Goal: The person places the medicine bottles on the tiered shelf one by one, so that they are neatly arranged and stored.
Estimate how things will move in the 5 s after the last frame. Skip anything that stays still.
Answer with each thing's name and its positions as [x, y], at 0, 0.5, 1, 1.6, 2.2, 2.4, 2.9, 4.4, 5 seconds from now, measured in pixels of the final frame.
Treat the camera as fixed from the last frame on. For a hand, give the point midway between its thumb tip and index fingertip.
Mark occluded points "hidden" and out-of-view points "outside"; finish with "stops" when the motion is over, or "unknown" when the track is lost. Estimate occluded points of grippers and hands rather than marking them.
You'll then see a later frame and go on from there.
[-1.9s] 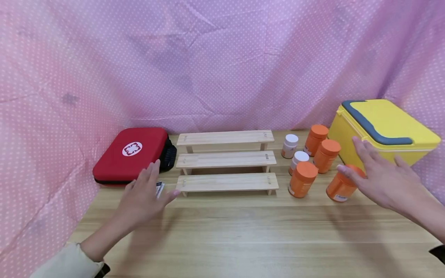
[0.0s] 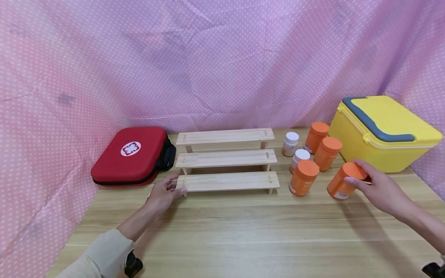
orange medicine bottle: [346, 181] [349, 176] [357, 142] [283, 114] [228, 107] [217, 116] [207, 124] stops
right hand: [348, 174] [355, 167] [364, 133] [284, 104] [222, 98] [210, 107] [198, 117] [300, 149] [308, 169]

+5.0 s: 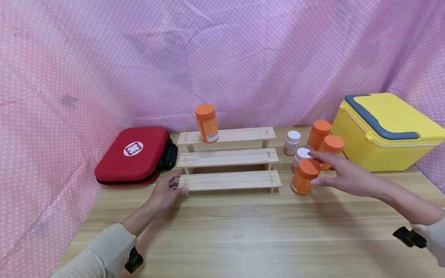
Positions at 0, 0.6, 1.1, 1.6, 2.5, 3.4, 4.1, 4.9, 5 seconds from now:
orange medicine bottle: [305, 177] [305, 177] [305, 178] [306, 178] [274, 132] [246, 120] stops
right hand: [310, 168] [307, 169] [306, 171] [308, 171] [276, 119] [243, 109] [243, 109] [279, 110] [291, 113]

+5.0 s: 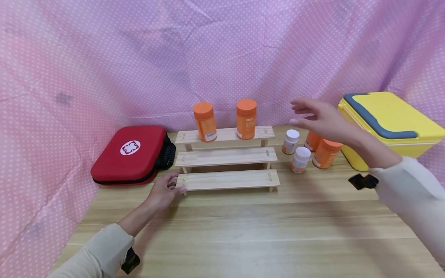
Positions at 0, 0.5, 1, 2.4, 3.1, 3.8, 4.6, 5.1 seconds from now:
orange medicine bottle: [327, 154] [327, 154] [327, 152] [329, 159] [308, 163] [252, 148] [210, 145] [209, 146]
right hand: [291, 111] [327, 130] [329, 140] [335, 150] [312, 154] [250, 137] [202, 138] [201, 139]

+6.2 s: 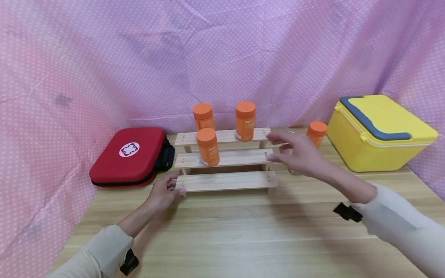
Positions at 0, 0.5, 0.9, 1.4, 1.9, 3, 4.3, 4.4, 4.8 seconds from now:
small white medicine bottle: [296, 157] [296, 157] [296, 157] [296, 157] [298, 161] [302, 151] [250, 146] stops
right hand: [266, 148] [318, 146] [310, 150] [300, 153] [298, 157] [305, 148] [247, 142] stops

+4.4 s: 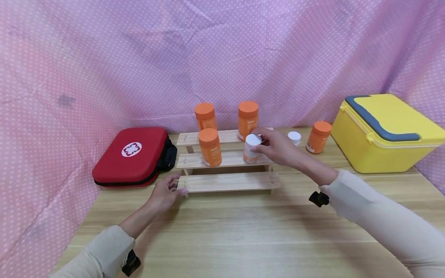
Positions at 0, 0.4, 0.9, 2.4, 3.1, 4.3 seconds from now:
right hand: [249, 144] [249, 145] [254, 141] [321, 118] [317, 123] [328, 129]

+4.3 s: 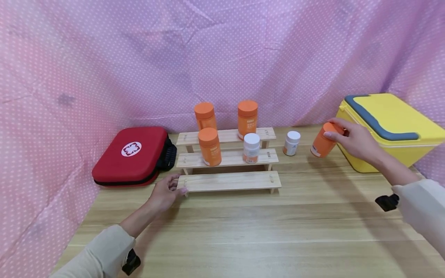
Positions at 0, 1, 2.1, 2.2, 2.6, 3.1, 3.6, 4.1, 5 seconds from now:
orange medicine bottle: [326, 141] [287, 163] [212, 174] stops
right hand: [328, 129] [286, 153] [199, 168] [198, 168] [198, 167] [199, 166] [239, 167] [282, 162] [293, 132]

